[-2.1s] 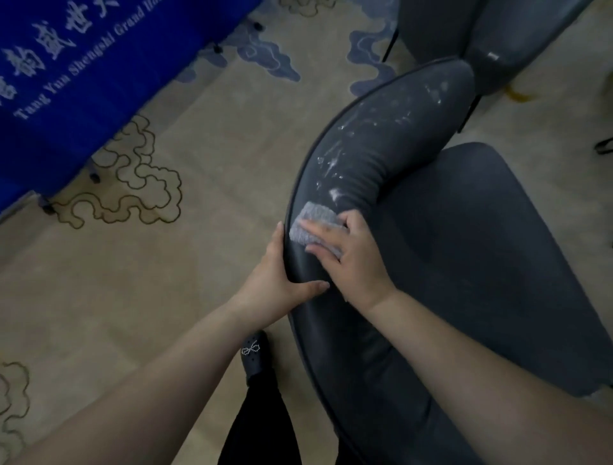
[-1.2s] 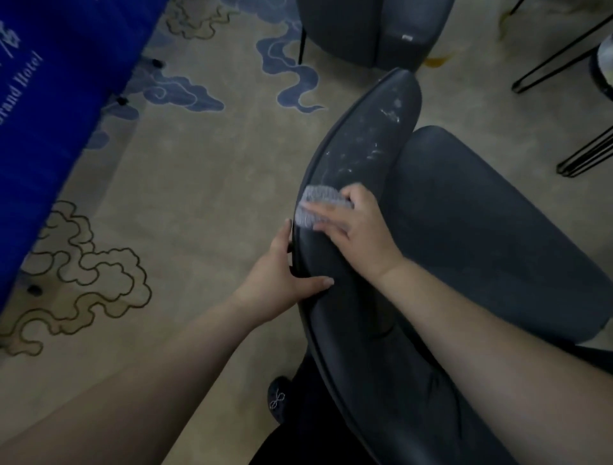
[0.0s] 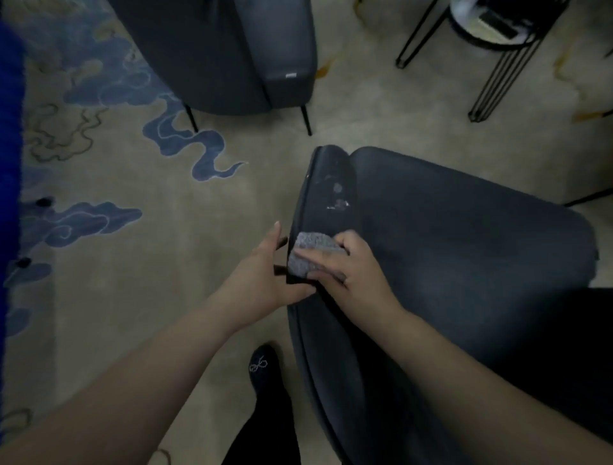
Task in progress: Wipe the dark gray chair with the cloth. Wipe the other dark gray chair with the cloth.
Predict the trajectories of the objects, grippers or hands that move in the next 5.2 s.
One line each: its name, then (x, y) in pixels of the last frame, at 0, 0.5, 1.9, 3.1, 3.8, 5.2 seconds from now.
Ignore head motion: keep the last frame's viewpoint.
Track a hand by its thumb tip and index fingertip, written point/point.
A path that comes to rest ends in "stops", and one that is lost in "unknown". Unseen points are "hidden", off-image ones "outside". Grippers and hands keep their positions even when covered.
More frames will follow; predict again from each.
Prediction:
folded gray cloth: (314, 255) (326, 186) (366, 221) (310, 128) outside outside
left hand: (314, 293)/(277, 221) (317, 262)/(314, 189) (332, 237)/(311, 176) (191, 145)/(189, 108) (105, 17)/outside outside
right hand: (308, 268)/(296, 246) (319, 194)/(316, 171) (358, 222)/(359, 203) (303, 124)/(311, 111) outside outside

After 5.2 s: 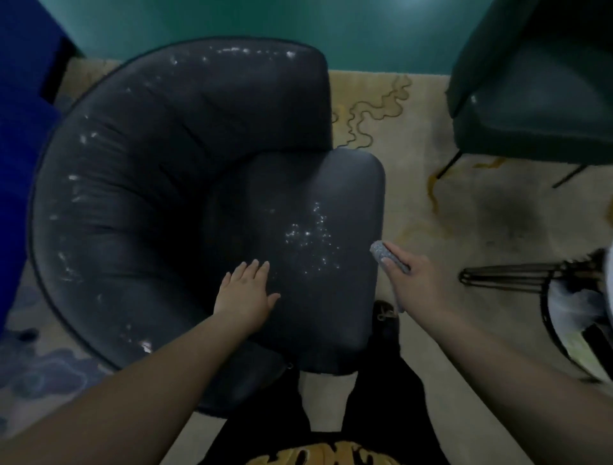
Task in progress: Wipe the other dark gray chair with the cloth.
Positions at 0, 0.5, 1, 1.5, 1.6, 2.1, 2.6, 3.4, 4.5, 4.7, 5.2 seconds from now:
folded gray cloth: (387, 257) (340, 216) (276, 235) (272, 281) (271, 271) (272, 212) (256, 221) (297, 177) (322, 184) (311, 214) (310, 244)
left hand: (277, 289)/(263, 255) (298, 285)/(269, 274) (292, 293)/(256, 283) (289, 295)/(250, 287) (290, 293)/(250, 286) (283, 269)/(245, 263) (280, 263)/(239, 252) (284, 242)/(254, 222) (284, 244)/(264, 226) (284, 250)/(267, 233) (287, 267)/(270, 250)
right hand: (385, 257)/(382, 242) (337, 218)/(328, 209) (282, 242)/(269, 233) (280, 286)/(265, 283) (284, 274)/(269, 273) (280, 221)/(267, 216) (263, 223)/(251, 221) (302, 183)/(293, 176) (325, 192)/(316, 182) (317, 221)/(305, 216) (317, 250)/(304, 244)

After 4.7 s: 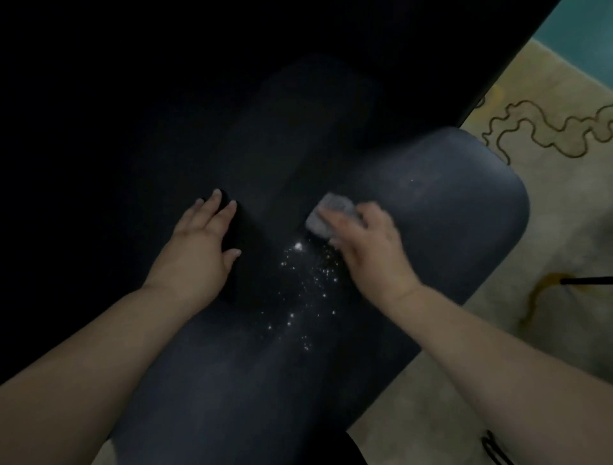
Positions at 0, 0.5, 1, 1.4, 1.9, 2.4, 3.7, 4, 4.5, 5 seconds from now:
folded gray cloth: (332, 217) (288, 269) (328, 265) (248, 283) (321, 269) (279, 310) hidden hidden hidden hidden
left hand: (237, 246)/(230, 193) (221, 278)/(214, 228) (202, 303)/(199, 252) (174, 327)/(171, 276) (172, 326)/(168, 276) (167, 342)/(163, 291) unknown
right hand: (334, 238)/(318, 213) (294, 288)/(275, 263) (328, 285)/(322, 252) (240, 304)/(240, 270) (312, 289)/(308, 260) (287, 335)/(266, 303) unknown

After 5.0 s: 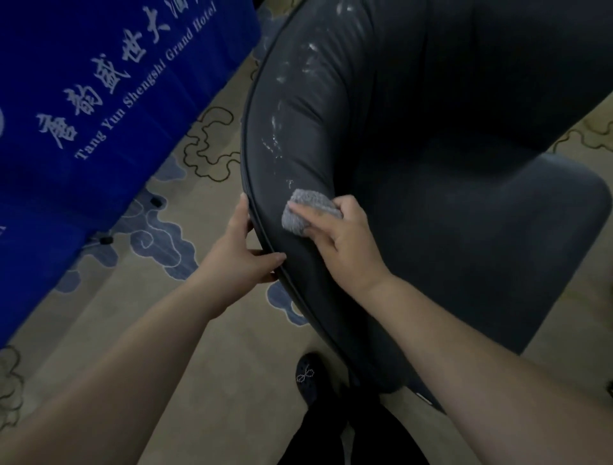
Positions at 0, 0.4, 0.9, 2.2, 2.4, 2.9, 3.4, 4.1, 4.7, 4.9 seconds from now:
folded gray cloth: (309, 213) (302, 196) (291, 172) (280, 106) (286, 78) (307, 69) (347, 87) outside outside outside
left hand: (283, 255)/(250, 185) (282, 256)/(249, 186) (285, 255)/(246, 184) (262, 143)/(251, 77) (265, 122)/(262, 57) (271, 83)/(281, 27) (289, 43)/outside (296, 37)/outside (316, 14)/outside (320, 1)/outside
right hand: (309, 228)/(294, 202) (303, 209)/(285, 185) (291, 185)/(274, 162) (278, 115)/(264, 92) (280, 94)/(270, 66) (298, 83)/(293, 55) (338, 96)/(342, 71) outside outside outside

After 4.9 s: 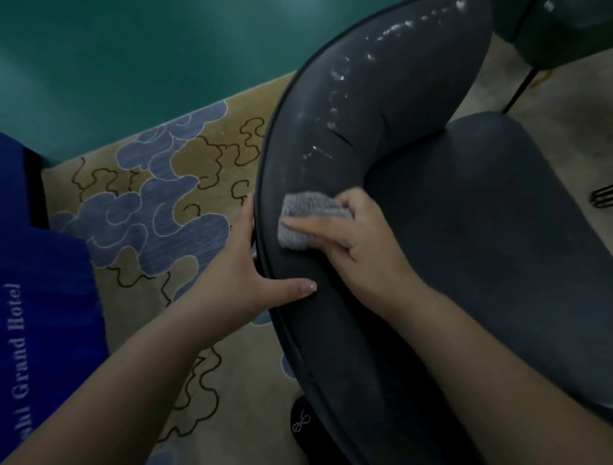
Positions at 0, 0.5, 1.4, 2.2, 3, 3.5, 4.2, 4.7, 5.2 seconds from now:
folded gray cloth: (311, 220) (309, 177) (330, 134) (331, 106) (367, 49) (400, 15) (409, 23) (441, 10) (487, 46)
left hand: (317, 287)/(266, 182) (314, 254)/(257, 157) (298, 159)/(287, 79) (299, 143)/(313, 70) (321, 110)/(327, 61) (348, 71)/(351, 28) (377, 49)/(409, 11) (406, 35)/outside (447, 32)/outside
right hand: (309, 231)/(288, 211) (305, 188)/(290, 168) (320, 153)/(309, 121) (321, 122)/(317, 93) (362, 60)/(360, 32) (385, 27)/(389, 2) (399, 38)/(407, 3) (427, 22)/outside (478, 50)/(501, 32)

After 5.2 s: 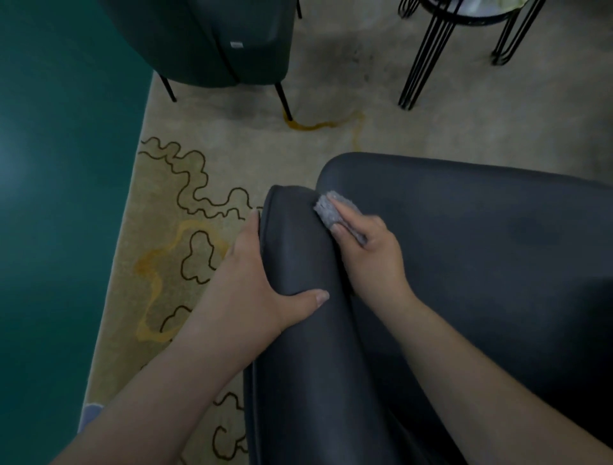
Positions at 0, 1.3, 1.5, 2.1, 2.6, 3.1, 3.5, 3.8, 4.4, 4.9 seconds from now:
folded gray cloth: (337, 214) (339, 219) (349, 256) (416, 268) (241, 153) (319, 25) outside outside outside outside
left hand: (330, 297)/(267, 200) (326, 272)/(271, 198) (327, 269)/(269, 199) (243, 275)/(219, 221) (13, 187)/(50, 124) (116, 45)/(138, 10) outside outside outside outside
right hand: (332, 224)/(332, 192) (339, 223)/(332, 203) (343, 256)/(335, 239) (416, 266)/(411, 236) (231, 131)/(264, 108) outside outside outside outside outside

